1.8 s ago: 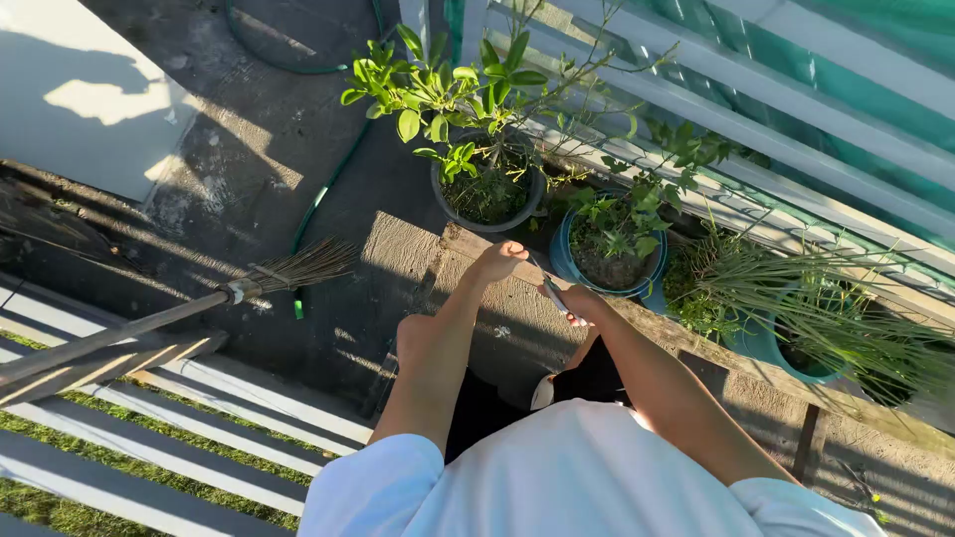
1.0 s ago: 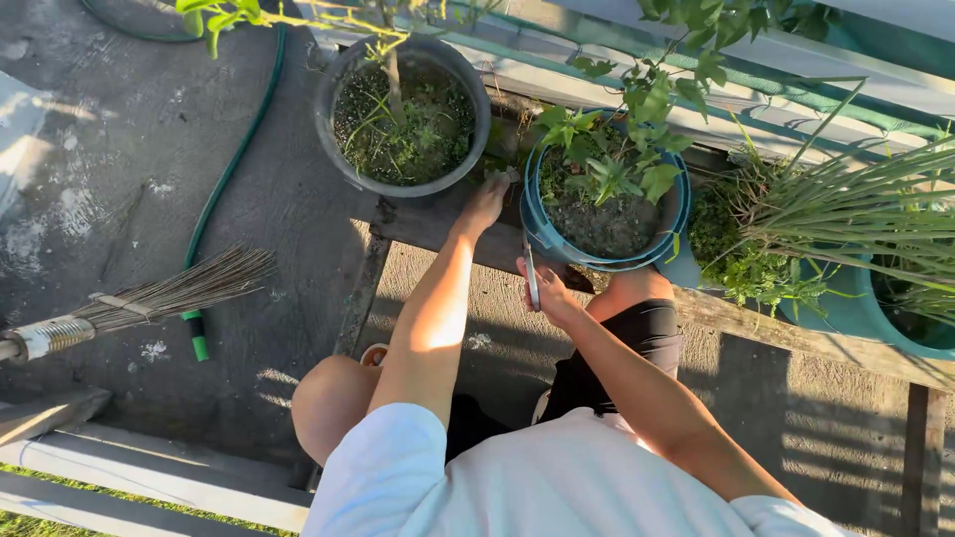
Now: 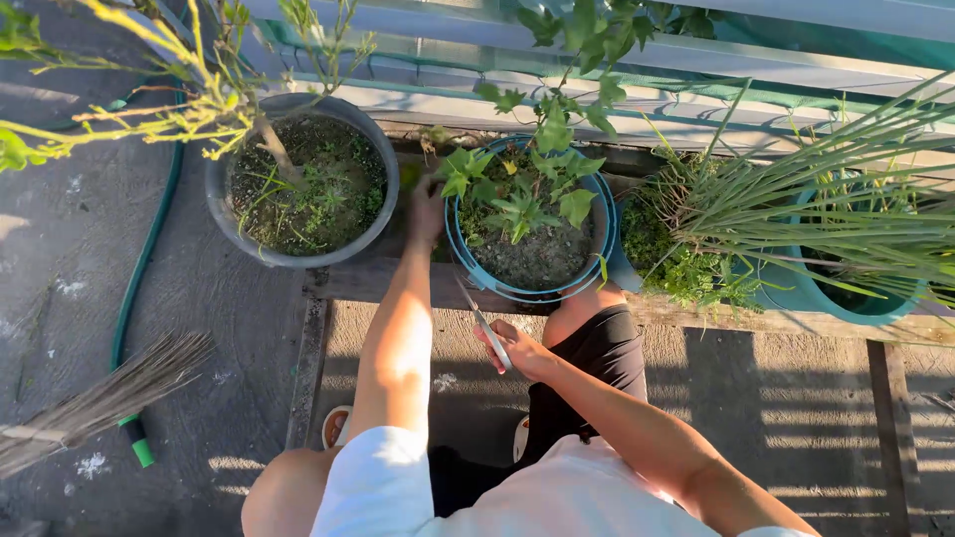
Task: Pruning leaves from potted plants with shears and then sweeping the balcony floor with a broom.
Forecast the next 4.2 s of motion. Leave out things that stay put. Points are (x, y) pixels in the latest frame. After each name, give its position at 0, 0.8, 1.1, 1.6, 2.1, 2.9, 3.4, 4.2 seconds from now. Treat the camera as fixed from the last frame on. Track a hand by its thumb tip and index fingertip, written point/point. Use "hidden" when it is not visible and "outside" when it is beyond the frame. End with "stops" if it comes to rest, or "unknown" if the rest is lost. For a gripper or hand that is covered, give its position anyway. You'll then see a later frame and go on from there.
white-handled shears: (486, 328) (508, 366) (525, 341) (526, 355) (503, 344) (466, 313) (492, 323) (494, 355)
leafy vine stem: (422, 161) (441, 342) (458, 306) (434, 299) (428, 324) (428, 346) (408, 292) (417, 256)
left hand: (444, 183)/(445, 178) (435, 309)/(437, 281) (458, 308)/(452, 295) (390, 276)/(400, 275) (369, 322)/(394, 324) (385, 341)/(390, 373) (391, 380)/(386, 404) (412, 271)/(391, 260)
right hand: (479, 328)/(485, 342) (515, 382)/(526, 366) (522, 344)/(529, 355) (535, 367)/(527, 375) (517, 351)/(502, 368) (473, 316)/(472, 334) (502, 339)/(504, 350) (498, 376)/(523, 373)

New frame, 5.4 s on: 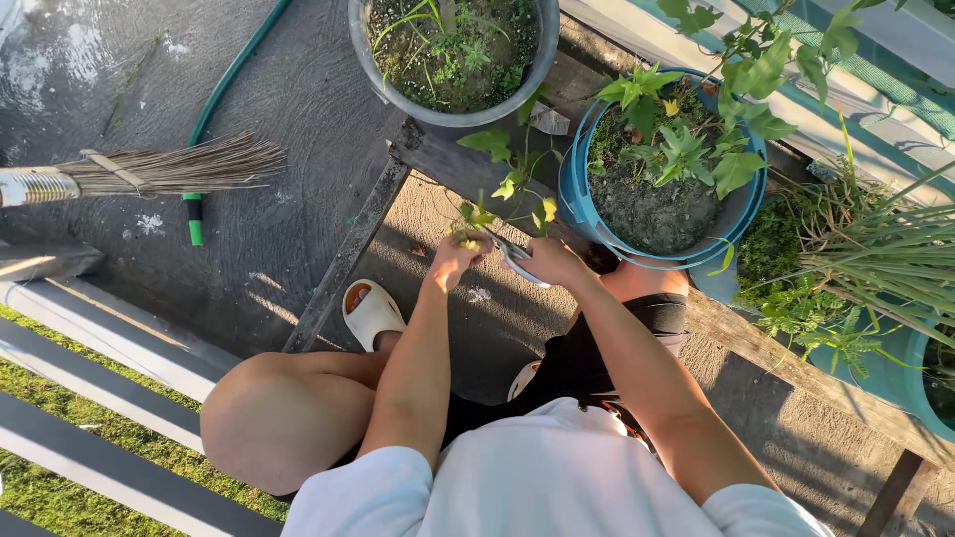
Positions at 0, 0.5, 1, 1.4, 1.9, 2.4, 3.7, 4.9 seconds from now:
white-handled shears: (512, 254) (553, 241) (507, 177) (524, 173) (500, 162) (530, 230) (418, 209) (522, 213)
leafy vine stem: (504, 182) (465, 210) (462, 221) (461, 216) (452, 214) (455, 206) (476, 176) (449, 174)
left hand: (484, 238)/(484, 232) (423, 248)/(416, 245) (431, 266)/(425, 262) (422, 256)/(414, 252) (426, 259)/(419, 259) (409, 243)/(402, 239) (447, 244)/(442, 242) (379, 202)/(365, 200)
right hand: (502, 266)/(537, 272) (537, 275)/(542, 267) (484, 196)/(505, 201) (500, 197)/(513, 193) (480, 188)/(495, 182) (505, 262)/(522, 249) (432, 234)/(442, 218) (526, 236)/(542, 219)

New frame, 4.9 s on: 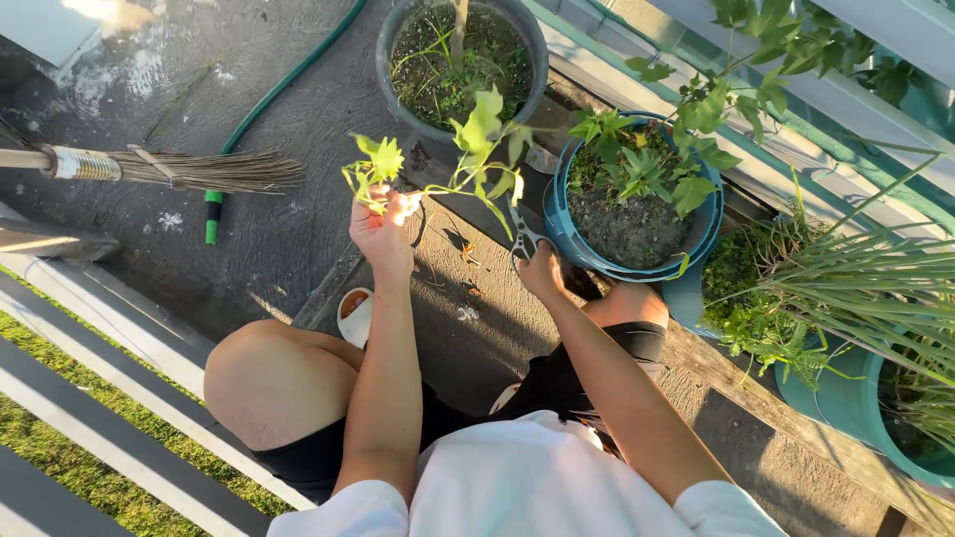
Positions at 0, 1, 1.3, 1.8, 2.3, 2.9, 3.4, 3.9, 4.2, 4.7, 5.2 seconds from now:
white-handled shears: (521, 237) (522, 227) (522, 227) (522, 227) (522, 227) (523, 235) (519, 217) (517, 211) (518, 212) (525, 210) (518, 204)
leafy vine stem: (460, 167) (485, 126) (511, 125) (472, 136) (501, 145) outside outside outside outside outside outside
left hand: (395, 198)/(383, 194) (437, 162)/(413, 146) (459, 146)/(434, 130) (425, 180)/(403, 166) (525, 235)/(506, 224) (517, 246)/(510, 242) (513, 232)/(508, 230) (517, 234)/(512, 230) (516, 236)/(512, 233) (521, 234)/(515, 228) (518, 229)/(513, 228)
right hand: (523, 258)/(540, 245) (523, 195)/(534, 187) (565, 116)/(565, 81) (504, 141)/(507, 128) (548, 149)/(545, 140) outside outside outside outside (693, 41)/(723, 12) (706, 2)/outside

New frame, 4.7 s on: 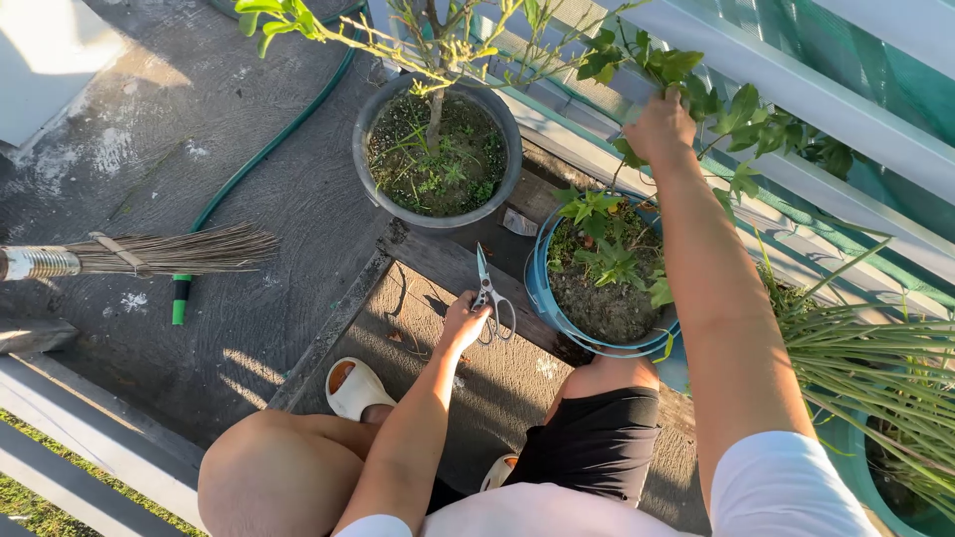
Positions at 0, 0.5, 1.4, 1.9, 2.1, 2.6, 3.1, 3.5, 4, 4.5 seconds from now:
white-handled shears: (488, 292) (481, 287) (498, 264) (461, 251) (425, 228) (354, 189) (220, 226) (239, 170) hidden hidden
leafy vine stem: (645, 63) (630, 50) (604, 53) (598, 57) (598, 57) (598, 57) hidden hidden hidden hidden
left hand: (488, 306)/(483, 299) (485, 301)/(481, 299) (497, 272)/(496, 265) (461, 242)/(470, 240) (432, 226)/(440, 224) (447, 259)/(450, 257) (430, 262)/(393, 264) (465, 248)/(437, 266) (35, 58)/(88, 138) outside
right hand: (636, 127)/(660, 102) (645, 91)/(656, 61) (604, 100)/(638, 52) (547, 179)/(551, 152) (532, 203)/(533, 175) (490, 291)/(502, 294) (346, 309)/(404, 269) (492, 364)/(506, 313) (29, 152)/(128, 164) unknown

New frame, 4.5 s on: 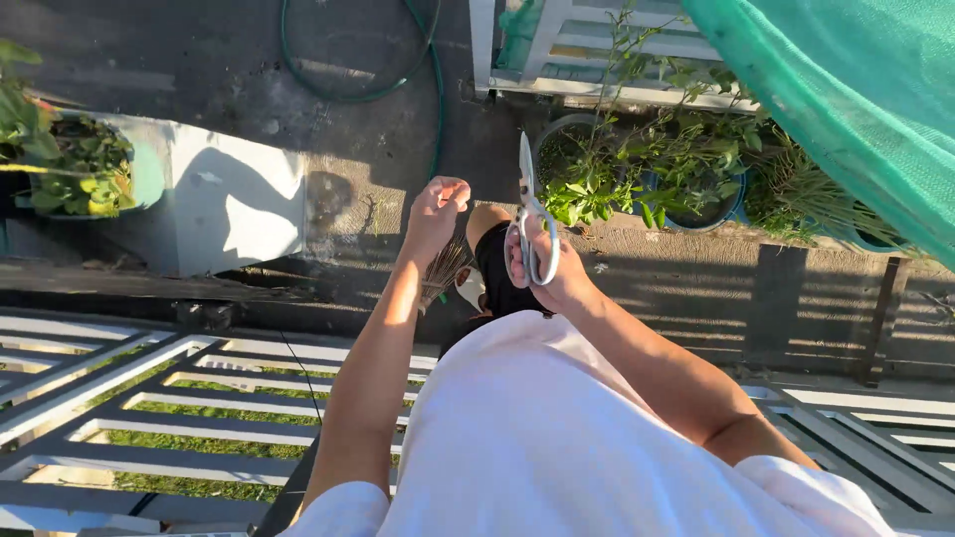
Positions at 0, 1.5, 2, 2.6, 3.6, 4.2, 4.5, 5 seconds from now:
white-handled shears: (531, 212) (548, 134) (515, 154) (513, 129) (555, 133) (533, 164) (527, 157) (537, 166)
left hand: (465, 188)/(465, 187) (596, 40)/(598, 33) (574, 62)/(590, 34) (591, 49)/(597, 44) (582, 65)/(591, 60) (576, 70)/(605, 26) (561, 100)/(573, 94) (587, 109)/(618, 94)
right hand: (538, 224)/(515, 242) (557, 134)/(524, 126) (521, 153)/(493, 139) (512, 121)/(484, 126) (554, 123)/(526, 125) (542, 159)/(514, 151) (529, 151)/(505, 144) (542, 158)/(516, 164)

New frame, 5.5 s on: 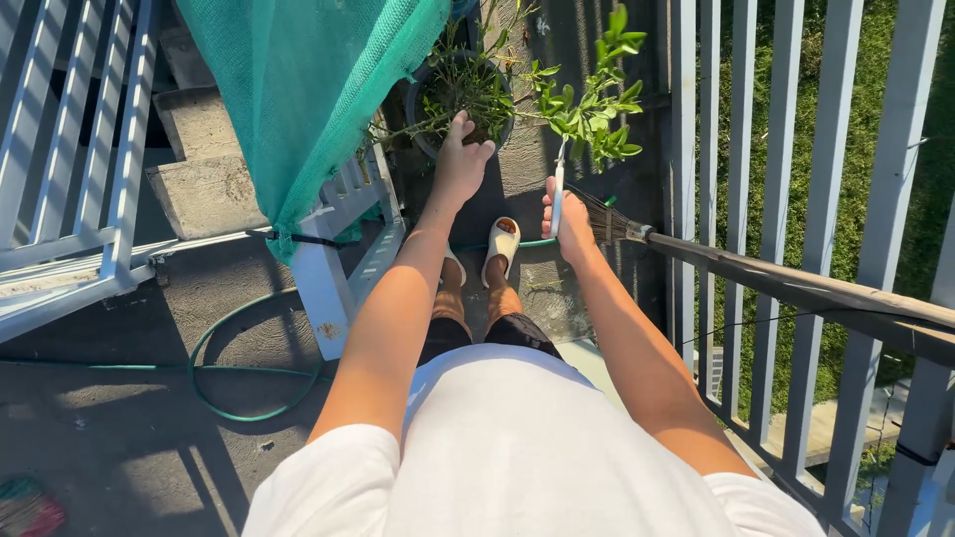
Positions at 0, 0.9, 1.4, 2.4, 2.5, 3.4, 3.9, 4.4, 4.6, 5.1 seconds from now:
white-handled shears: (558, 185) (548, 194) (555, 223) (463, 183) (463, 183) (480, 214) (589, 269) (562, 281) (514, 293) (323, 398)
left hand: (490, 143)/(462, 110) (453, 178)/(442, 169) (451, 161)/(448, 155) (443, 136)/(442, 138) (443, 138)/(441, 139) (447, 196)/(446, 199) (516, 226)/(510, 201) (509, 272)/(495, 244) (480, 299)/(462, 283) (325, 388)/(335, 369)
right hand: (554, 180)/(546, 201) (540, 194)/(547, 197) (553, 217)/(547, 207) (462, 187)/(458, 202) (461, 185)/(457, 201) (475, 217)/(484, 239) (578, 270)/(579, 295) (556, 289)/(568, 293) (518, 307)/(534, 301) (341, 425)/(343, 381)

